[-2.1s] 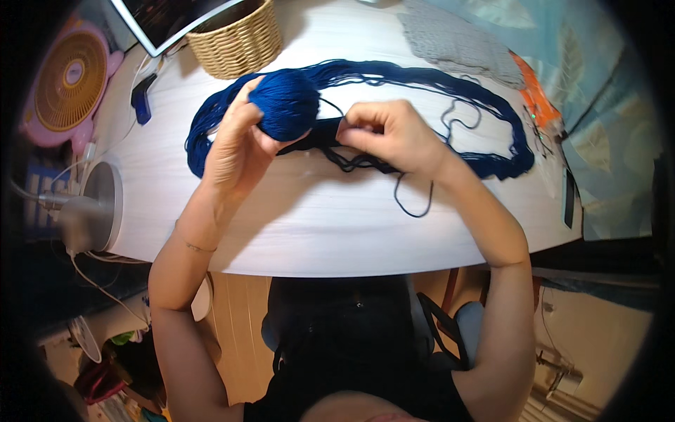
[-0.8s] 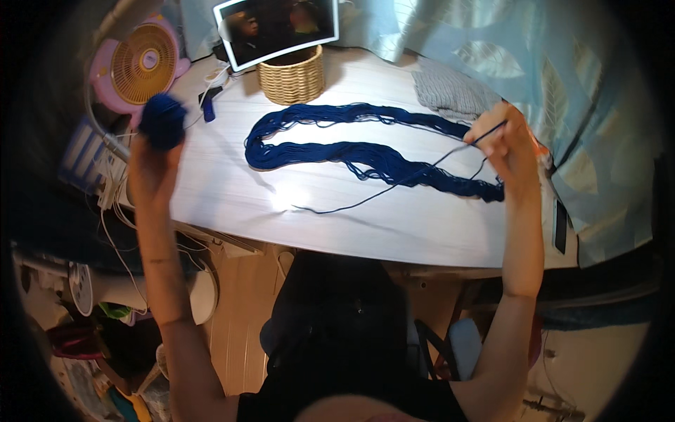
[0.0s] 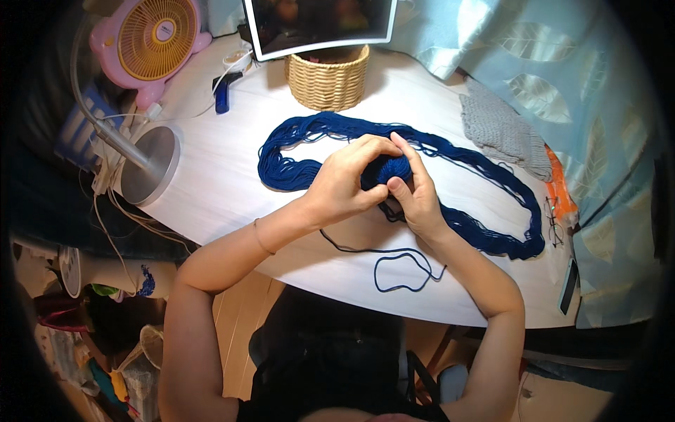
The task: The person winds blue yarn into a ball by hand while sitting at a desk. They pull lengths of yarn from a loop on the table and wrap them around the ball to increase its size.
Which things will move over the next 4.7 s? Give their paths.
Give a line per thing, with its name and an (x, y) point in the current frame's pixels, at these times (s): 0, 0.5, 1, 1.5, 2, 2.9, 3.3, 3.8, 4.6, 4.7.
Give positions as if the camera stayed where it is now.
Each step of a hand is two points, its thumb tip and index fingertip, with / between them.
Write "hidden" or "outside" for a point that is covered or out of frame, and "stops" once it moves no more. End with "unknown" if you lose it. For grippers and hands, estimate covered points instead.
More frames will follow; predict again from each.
blue yarn ball: (388, 173) (391, 187) (390, 172) (380, 159) (371, 148) (381, 192) (382, 194) (387, 196) (384, 194) (384, 191)
left hand: (383, 182)/(394, 150) (384, 200)/(404, 164) (381, 191)/(397, 152) (374, 174)/(386, 129) (367, 155)/(376, 121) (377, 202)/(401, 175) (376, 205)/(404, 174) (377, 213)/(402, 163) (378, 207)/(398, 170) (377, 206)/(396, 167)
right hand: (388, 180)/(396, 135) (396, 183)/(398, 141) (434, 188)/(379, 158) (424, 179)/(380, 165) (380, 190)/(378, 184) (387, 214)/(394, 205) (391, 207)/(397, 193) (402, 196)/(400, 180) (397, 215)/(392, 203) (396, 217)/(393, 209)

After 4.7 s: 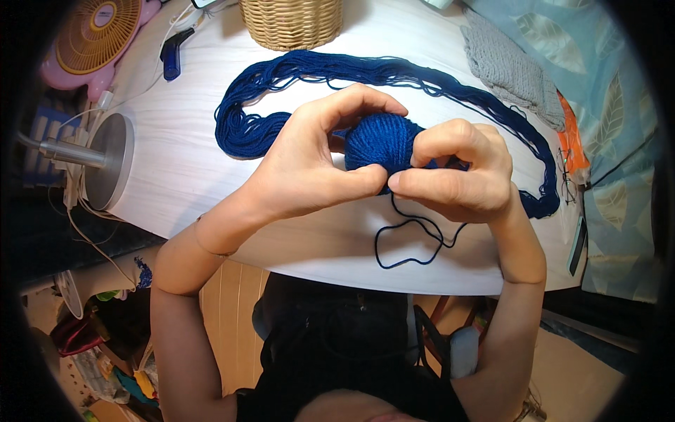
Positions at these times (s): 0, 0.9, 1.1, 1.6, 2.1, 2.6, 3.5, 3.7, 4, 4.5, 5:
blue yarn ball: (383, 151) (382, 141) (385, 148) (386, 150) (399, 156) (396, 143) (361, 100) (359, 98) (368, 118) (377, 144) (389, 158)
left hand: (374, 173)/(398, 115) (364, 158)/(395, 106) (372, 162)/(399, 112) (372, 167)/(400, 113) (383, 182)/(418, 107) (365, 166)/(401, 101) (357, 110)/(354, 61) (353, 111)/(352, 57) (367, 133)/(369, 81) (372, 163)/(389, 115) (380, 181)/(402, 123)
right hand: (402, 187)/(399, 180) (409, 190)/(422, 173) (406, 177)/(417, 162) (411, 149)/(420, 133) (429, 134)/(426, 124) (404, 107)/(397, 104) (371, 161)/(381, 120) (373, 158)/(374, 140) (378, 173)/(388, 164) (395, 169)/(412, 149) (407, 146)/(417, 129)

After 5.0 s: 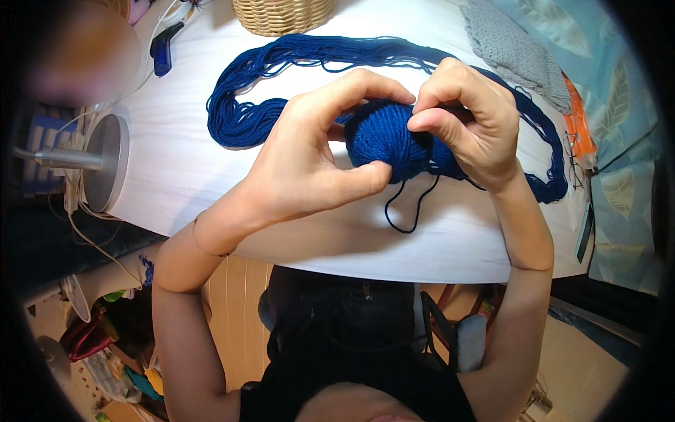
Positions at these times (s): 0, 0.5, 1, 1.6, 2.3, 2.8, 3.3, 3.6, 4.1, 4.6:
blue yarn ball: (388, 140) (405, 154) (404, 143) (370, 89) (353, 69) (354, 88) (373, 118) (382, 129) (398, 135) (387, 118)
left hand: (379, 166)/(400, 103) (389, 182)/(424, 79) (376, 173)/(424, 94) (365, 111)/(368, 50) (341, 74)/(337, 34) (351, 102)/(351, 47) (358, 140)/(385, 82) (370, 153)/(404, 84) (376, 159)/(421, 89) (355, 145)/(395, 73)
right hand: (406, 127)/(417, 109) (429, 122)/(425, 105) (414, 94)/(415, 93) (372, 158)/(378, 109) (379, 123)/(376, 93) (373, 164)/(372, 150) (396, 144)/(410, 128) (411, 121)/(419, 106) (418, 91)/(418, 94) (391, 91)/(385, 95)

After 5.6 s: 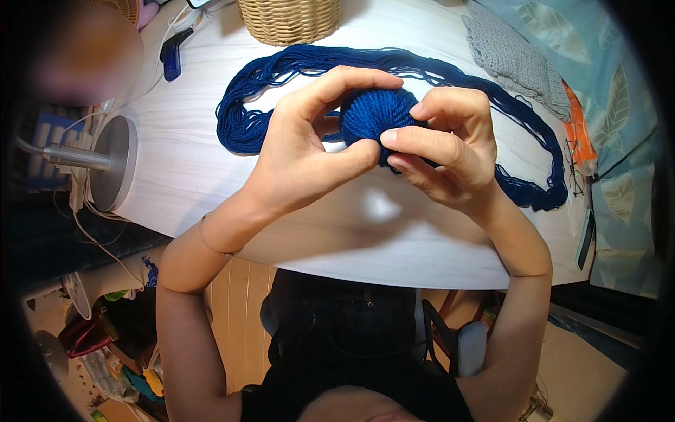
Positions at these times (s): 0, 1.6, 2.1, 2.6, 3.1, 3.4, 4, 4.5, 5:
blue yarn ball: (379, 123) (372, 117) (382, 136) (398, 145) (389, 123) (372, 100) (362, 96) (362, 102) (370, 122)
left hand: (375, 139)/(395, 82) (366, 133)/(374, 79) (373, 152)/(401, 93) (369, 169)/(413, 82) (361, 145)/(393, 76) (366, 115)/(370, 62) (356, 100)/(348, 61) (356, 113)/(361, 67) (368, 135)/(377, 87)
right hand: (386, 154)/(390, 136) (380, 161)/(393, 147) (404, 128)/(413, 113) (417, 102)/(415, 101) (397, 103)/(392, 103) (379, 153)/(375, 106) (377, 163)/(377, 118) (371, 158)/(381, 154) (389, 151)/(398, 138)

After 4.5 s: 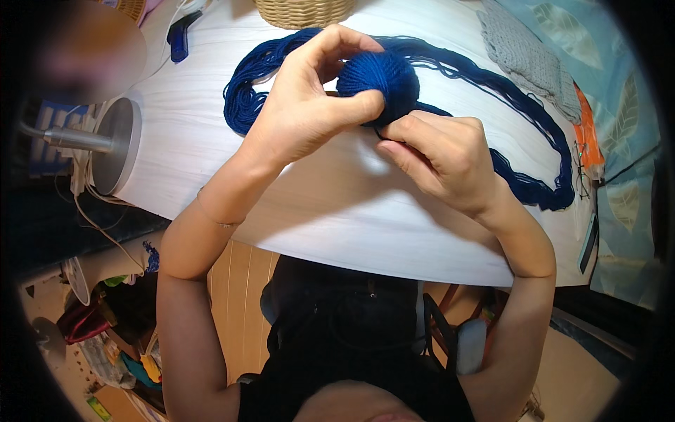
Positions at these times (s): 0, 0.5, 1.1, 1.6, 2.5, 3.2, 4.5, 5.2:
blue yarn ball: (379, 88) (387, 108) (392, 115) (414, 129) (393, 100) (398, 99) (388, 107) (170, 36)
left hand: (372, 98)/(379, 52) (384, 121)/(395, 73) (382, 134)/(408, 76) (395, 150)/(438, 75) (388, 108)/(404, 63) (380, 112)/(402, 54) (382, 116)/(398, 71) (111, 70)/(179, 13)
right hand: (386, 145)/(396, 141) (405, 139)/(416, 125) (421, 117)/(430, 106) (433, 91)/(434, 90) (395, 142)/(397, 118) (431, 70)/(393, 84) (405, 135)/(418, 121) (453, 75)/(389, 68)

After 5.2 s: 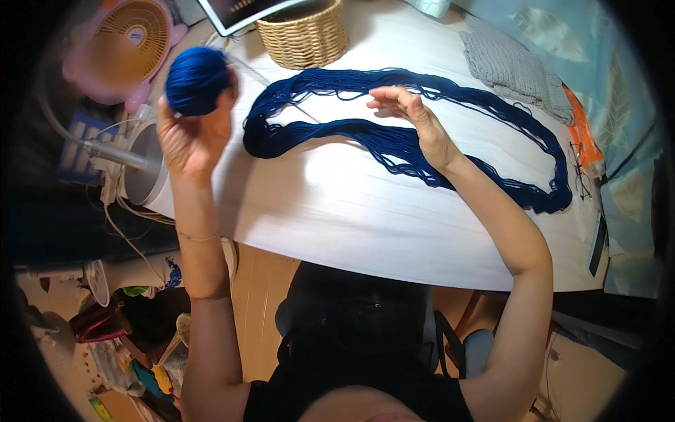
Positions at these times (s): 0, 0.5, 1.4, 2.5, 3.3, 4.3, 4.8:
blue yarn ball: (197, 81) (69, 192) (153, 97) (241, 98) (390, 101) (372, 108) (368, 109)
left hand: (154, 103)/(203, 62) (57, 209)/(62, 189) (91, 139)/(158, 43) (224, 99)/(236, 93) (385, 114)/(388, 70) (373, 122)/(374, 74) (367, 122)/(371, 78)
right hand: (417, 97)/(372, 98) (369, 166)/(358, 150) outside/(245, 35) unknown

